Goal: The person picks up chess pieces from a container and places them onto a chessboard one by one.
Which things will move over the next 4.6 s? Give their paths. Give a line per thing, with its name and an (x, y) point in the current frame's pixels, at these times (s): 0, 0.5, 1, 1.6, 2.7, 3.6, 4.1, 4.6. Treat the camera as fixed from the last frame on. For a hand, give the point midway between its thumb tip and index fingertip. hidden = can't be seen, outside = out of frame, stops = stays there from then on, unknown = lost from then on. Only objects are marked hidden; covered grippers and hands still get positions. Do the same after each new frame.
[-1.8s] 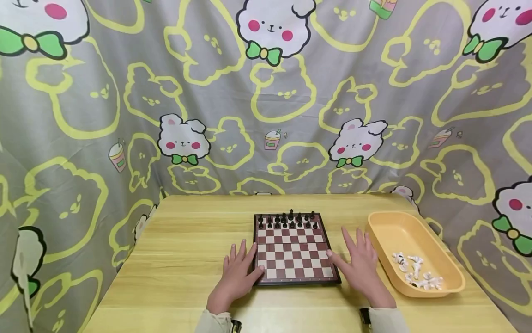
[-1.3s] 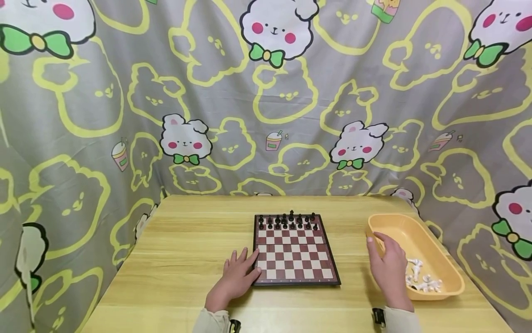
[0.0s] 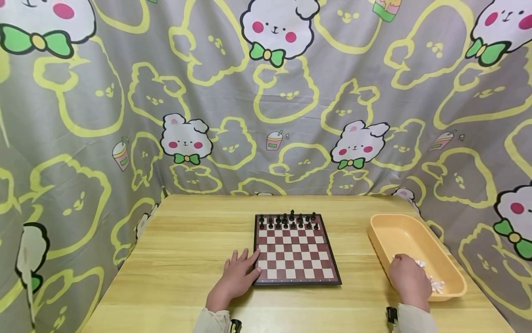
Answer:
white chess bishop: hidden hidden (400, 252) (377, 238) (336, 255) (331, 254) (336, 243) (331, 246)
right hand: (401, 259) (400, 260) (405, 251) (384, 238) (337, 256) (332, 253) (340, 244) (337, 248)

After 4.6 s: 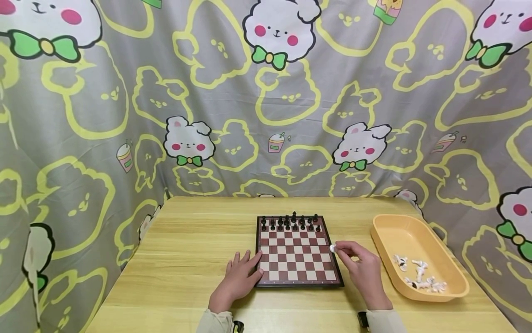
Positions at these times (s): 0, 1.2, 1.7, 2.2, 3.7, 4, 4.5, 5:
white chess bishop: (333, 248) (329, 257) (329, 259) (329, 259) (330, 264) stops
right hand: (339, 250) (333, 255) (333, 257) (333, 257) (333, 259) (332, 258) (333, 260) (329, 262)

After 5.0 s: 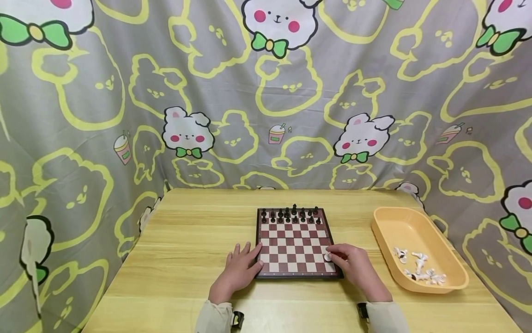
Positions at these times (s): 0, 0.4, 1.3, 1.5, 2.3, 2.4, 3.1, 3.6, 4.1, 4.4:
white chess bishop: (327, 257) (324, 261) (298, 294) (296, 289) (288, 300) (289, 298) (312, 266) stops
right hand: (329, 255) (325, 257) (295, 292) (294, 287) (285, 296) (286, 295) (312, 265) (311, 265) (319, 254) (383, 235)

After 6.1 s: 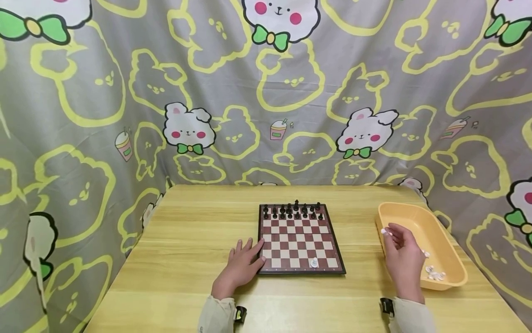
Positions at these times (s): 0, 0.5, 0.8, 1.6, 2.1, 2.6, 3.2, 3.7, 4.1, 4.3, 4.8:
white chess pawn: (385, 231) (365, 228) (345, 239) (329, 252) stops
right hand: (391, 230) (369, 230) (348, 241) (333, 253) (332, 253) (332, 253) (360, 236) (386, 248) (388, 252) (388, 251) (396, 249)

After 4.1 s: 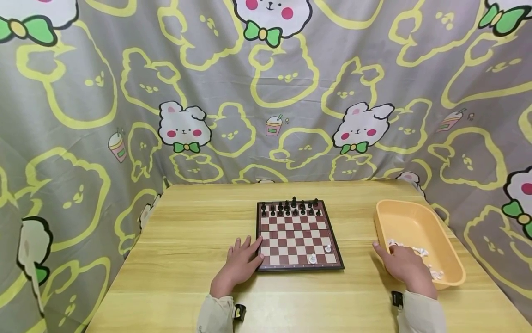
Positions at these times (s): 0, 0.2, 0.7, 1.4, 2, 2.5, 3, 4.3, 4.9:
white chess pawn: hidden hidden hidden hidden hidden (424, 242) (410, 225) (338, 231) (320, 240)
right hand: (385, 247) (386, 246) (394, 244) (407, 245) (418, 272) (427, 242) (421, 226) (342, 234) (323, 243)

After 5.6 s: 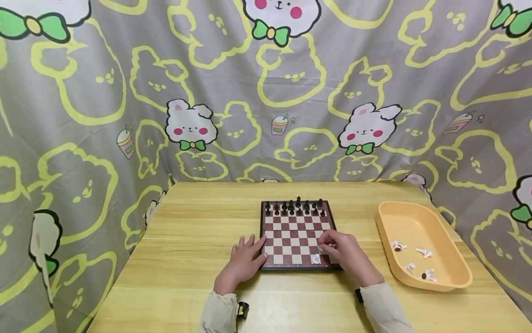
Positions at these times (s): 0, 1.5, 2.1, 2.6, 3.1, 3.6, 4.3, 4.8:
white chess piece: (411, 267) (411, 267) hidden hidden hidden hidden (409, 257) (406, 257)
right hand: (322, 247) (323, 245) (397, 226) (403, 259) (406, 266) (407, 267) (405, 265) (404, 262)

